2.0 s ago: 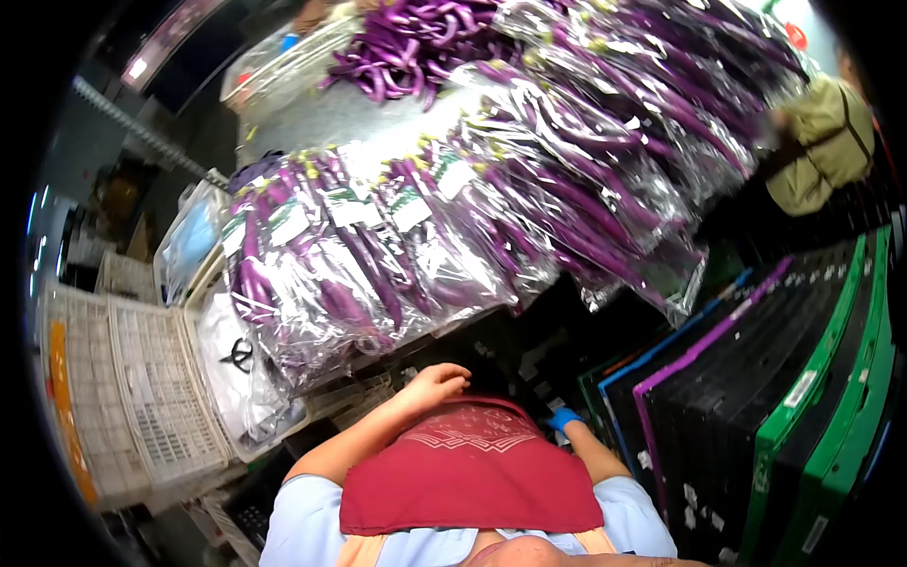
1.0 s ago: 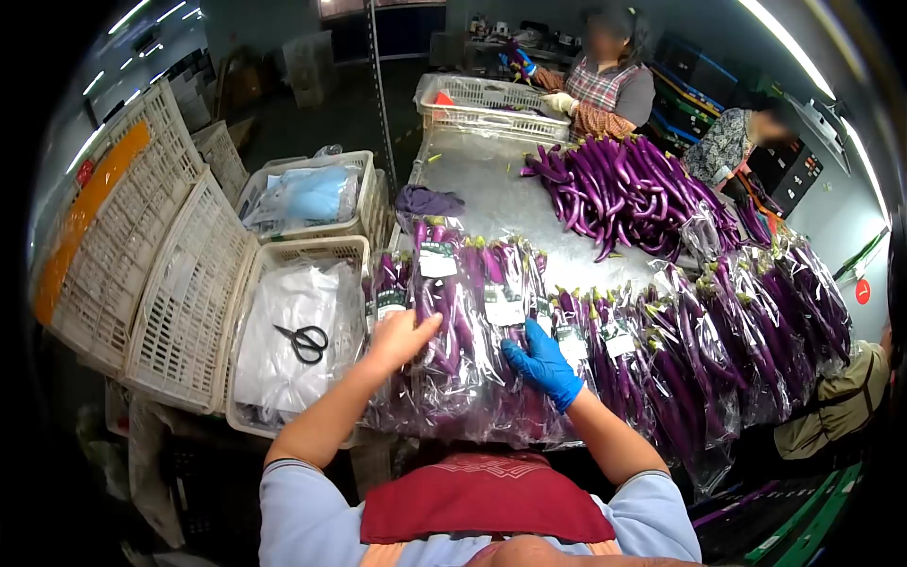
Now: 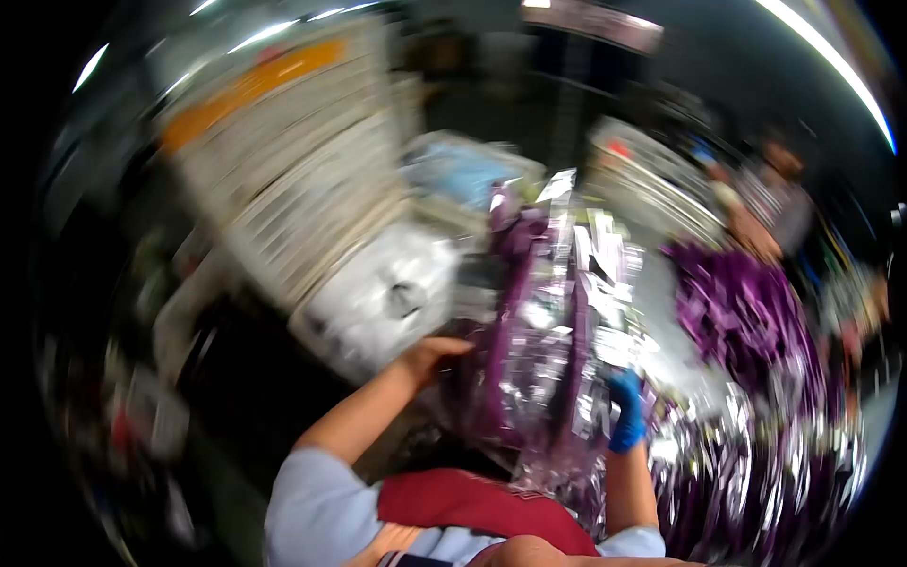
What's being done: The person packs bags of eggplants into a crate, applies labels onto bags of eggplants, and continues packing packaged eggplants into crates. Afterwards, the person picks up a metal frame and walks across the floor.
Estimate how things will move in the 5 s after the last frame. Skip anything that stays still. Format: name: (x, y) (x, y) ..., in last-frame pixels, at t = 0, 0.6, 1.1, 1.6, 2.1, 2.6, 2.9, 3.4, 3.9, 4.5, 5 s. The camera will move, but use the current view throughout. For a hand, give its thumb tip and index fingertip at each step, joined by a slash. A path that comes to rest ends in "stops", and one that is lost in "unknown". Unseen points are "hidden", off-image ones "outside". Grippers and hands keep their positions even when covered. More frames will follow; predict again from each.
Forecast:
clear bag of purple eggplants: (507, 319) (242, 403) (263, 395) (257, 392) (262, 394) (261, 397) (261, 397) (261, 397) (261, 397) hidden hidden
clear bag of purple eggplants: (584, 347) (273, 380) (282, 368) stops
clear bag of purple eggplants: hidden hidden hidden hidden hidden hidden (486, 380) (600, 419) (586, 404) (226, 401) (241, 419)
left hand: (467, 349)/(486, 342) (231, 409)/(231, 398) (250, 397)/(249, 403) (252, 388)/(237, 382) (269, 385)/(260, 376) (287, 409)/(274, 391) (292, 421)/(280, 398) (302, 426)/(293, 411) (298, 419)/(292, 409) (225, 419)/(221, 414) (246, 413)/(234, 412)
right hand: (610, 379)/(609, 362) (246, 372)/(246, 364) (283, 369)/(281, 353) (286, 378)/(277, 360) (294, 385)/(291, 380) (305, 401)/(300, 391) (404, 386)/(396, 365) (625, 376)/(636, 379) (602, 378)/(642, 343) (223, 393)/(223, 367) (297, 437)/(285, 427)

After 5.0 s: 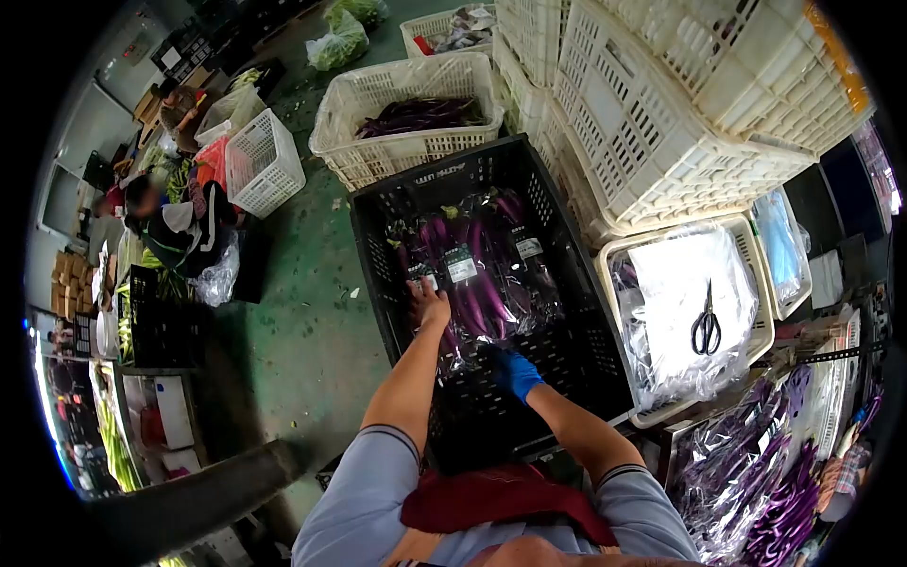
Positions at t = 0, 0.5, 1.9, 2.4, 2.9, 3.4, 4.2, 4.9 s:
clear bag of purple eggplants: hidden hidden (738, 513) (742, 511) (793, 434) (537, 374) (525, 380) (520, 377)
clear bag of purple eggplants: hidden hidden hidden (733, 558) (711, 536) (716, 546) (786, 471) (604, 389)
left hand: (442, 293)/(421, 277) (490, 313)/(484, 287) (690, 396)/(699, 380) (762, 508)/(753, 512) (791, 457)/(782, 448) (522, 396)/(539, 375) (514, 394)/(536, 367) (513, 377)/(518, 357)
right hand: (495, 367)/(488, 347) (535, 389)/(533, 379) (755, 515)/(755, 507) (741, 540)/(753, 521) (748, 511)/(741, 509) (762, 535)/(759, 534) unknown

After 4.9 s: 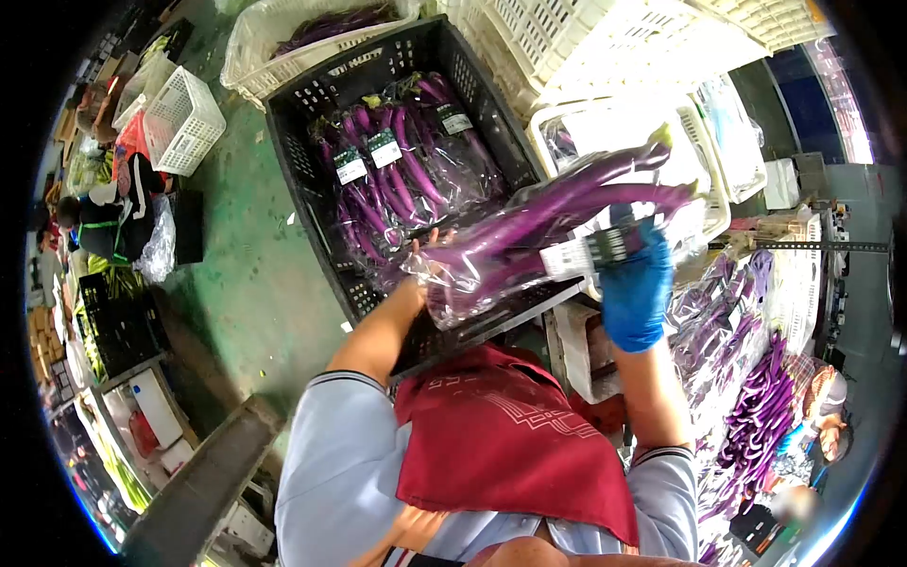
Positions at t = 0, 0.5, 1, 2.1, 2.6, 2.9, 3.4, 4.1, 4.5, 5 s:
clear bag of purple eggplants: (546, 234) (469, 288) (456, 293) (464, 306) stops
clear bag of purple eggplants: (723, 336) (723, 336) (723, 336) (723, 336) (723, 336) (723, 336) (731, 345) (742, 366) (695, 305) (599, 248)
clear bag of purple eggplants: (722, 355) (722, 355) (722, 355) (722, 355) (722, 355) (722, 355) (726, 362) (764, 379) (760, 275) (715, 233)
left hand: (454, 261)/(458, 240) (428, 261)/(418, 248) (449, 269)/(444, 255) (432, 312)/(448, 287) (571, 270)/(569, 266) (728, 339)/(724, 307) (730, 348)/(727, 339) (734, 382)/(742, 355) (682, 353)/(689, 283) (586, 312)/(588, 244)
right hand: (651, 225)/(636, 211) (495, 275)/(491, 276) (488, 278)/(482, 280) (496, 283)/(493, 282) (738, 397)/(746, 385) (723, 390)/(724, 386) (742, 368)/(734, 366) (748, 403)/(745, 393) (743, 353)/(742, 338) (703, 288)/(706, 261)

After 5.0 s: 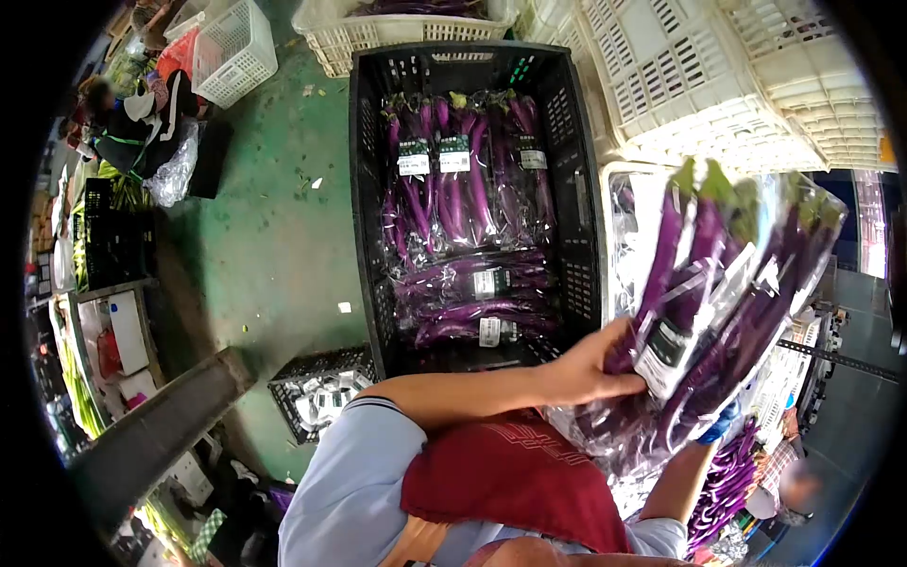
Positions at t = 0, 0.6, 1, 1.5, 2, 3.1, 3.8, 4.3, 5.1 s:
clear bag of purple eggplants: (666, 333) (460, 190) (476, 170) stops
clear bag of purple eggplants: (744, 333) (541, 191) (524, 165) stops
clear bag of purple eggplants: hidden hidden hidden hidden (694, 454) (520, 206) (411, 169) stops
clear bag of purple eggplants: hidden hidden hidden hidden (711, 438) (737, 424) (610, 260) (562, 252) (480, 291)
left hand: (643, 388)/(655, 324) (463, 191)/(457, 180) (467, 169)/(463, 170) (508, 216)/(506, 187) (728, 356)/(728, 351) (539, 255)/(531, 230) (410, 184)/(392, 169) (452, 189)/(431, 160) (491, 278)/(487, 276)
right hand: (720, 378)/(728, 354) (556, 204)/(558, 184) (536, 198)/(547, 188) (528, 247)/(531, 220) (718, 472)/(723, 474) (727, 461)/(737, 445) (639, 291)/(637, 252) (579, 275)/(580, 249) (549, 356)/(546, 342)

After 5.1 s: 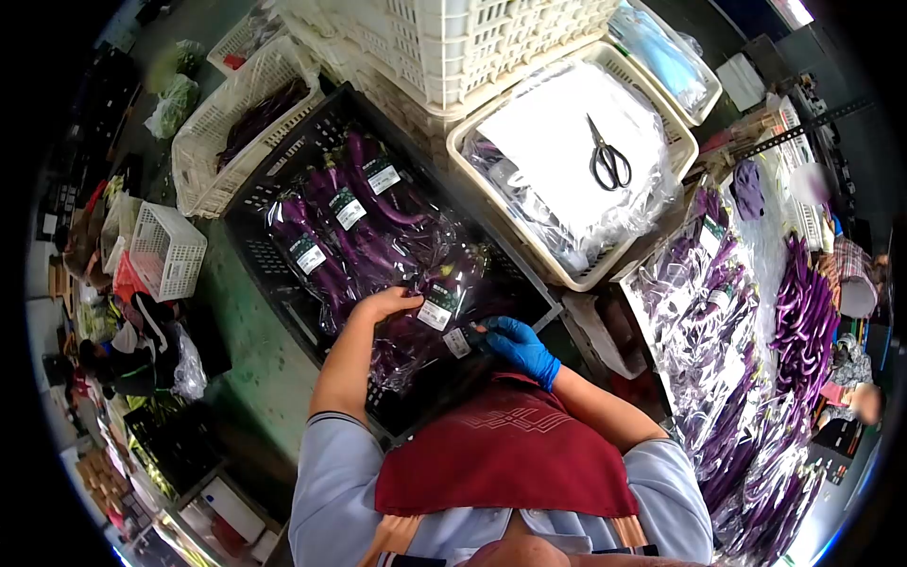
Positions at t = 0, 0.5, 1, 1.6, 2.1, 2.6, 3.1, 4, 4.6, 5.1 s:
clear bag of purple eggplants: (687, 262) (687, 262) (688, 249) (605, 280) (454, 345) (448, 351) (441, 343) (441, 331) (437, 340) (437, 340)
left hand: (421, 302)/(424, 301) (422, 288)/(409, 286) (428, 300)/(418, 273) (423, 296)/(414, 276) (435, 353)/(435, 329) (402, 391)/(423, 347) (403, 369)/(414, 346) (371, 371)/(381, 346) (681, 319)/(676, 315) (756, 343)/(733, 324)
right hand: (489, 340)/(479, 329) (499, 346)/(492, 336) (713, 243)/(713, 250) (684, 277)/(663, 260) (484, 385)/(474, 380) (494, 310)/(481, 297) (479, 307)/(475, 300) (529, 330)/(520, 307) (721, 341)/(720, 339) (744, 356)/(745, 343)

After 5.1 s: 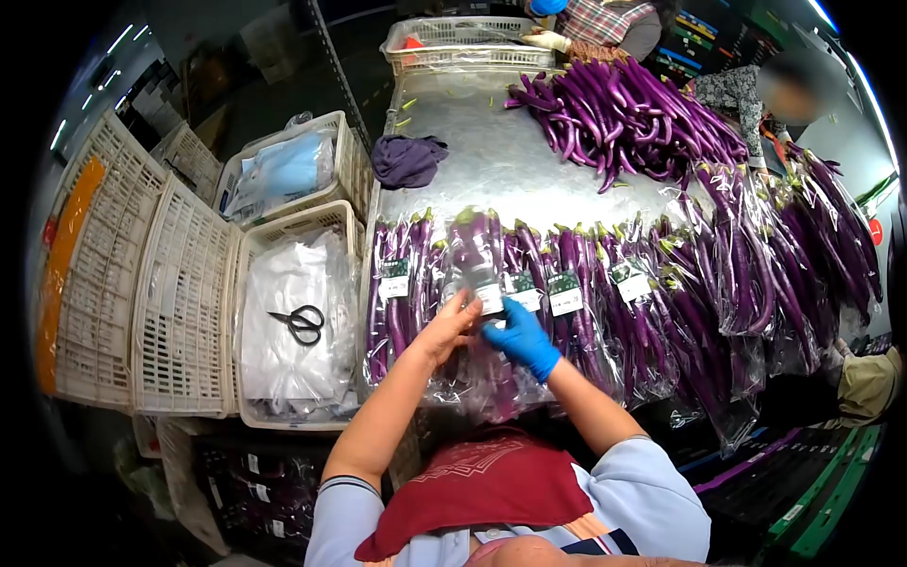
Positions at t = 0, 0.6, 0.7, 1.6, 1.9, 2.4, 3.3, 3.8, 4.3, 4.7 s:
clear bag of purple eggplants: (485, 305) (373, 347) (342, 357) (258, 523) (276, 522) (273, 533) stops
clear bag of purple eggplants: (456, 308) (456, 308) (460, 305) (280, 445) (239, 503) (258, 505) (260, 499) stops
clear bag of purple eggplants: (397, 298) (397, 298) (397, 298) (397, 298) (397, 298) (397, 298) (397, 298) (397, 298) (397, 305) (432, 271)
left hand: (479, 299)/(471, 296) (372, 353)/(375, 335) (346, 367)/(347, 343) (257, 519)/(253, 514) (274, 524)/(274, 525) (272, 533)/(271, 546) (239, 519)/(235, 525) (258, 507)/(244, 506) (269, 500)/(258, 499) (287, 501)/(276, 501)
right hand: (485, 325)/(483, 306) (480, 294)/(493, 276) (458, 306)/(473, 281) (291, 453)/(270, 421) (242, 502)/(228, 491) (254, 507)/(244, 491) (270, 504)/(252, 492) (268, 506)/(256, 488) (348, 348)/(350, 331) (423, 290)/(418, 294)

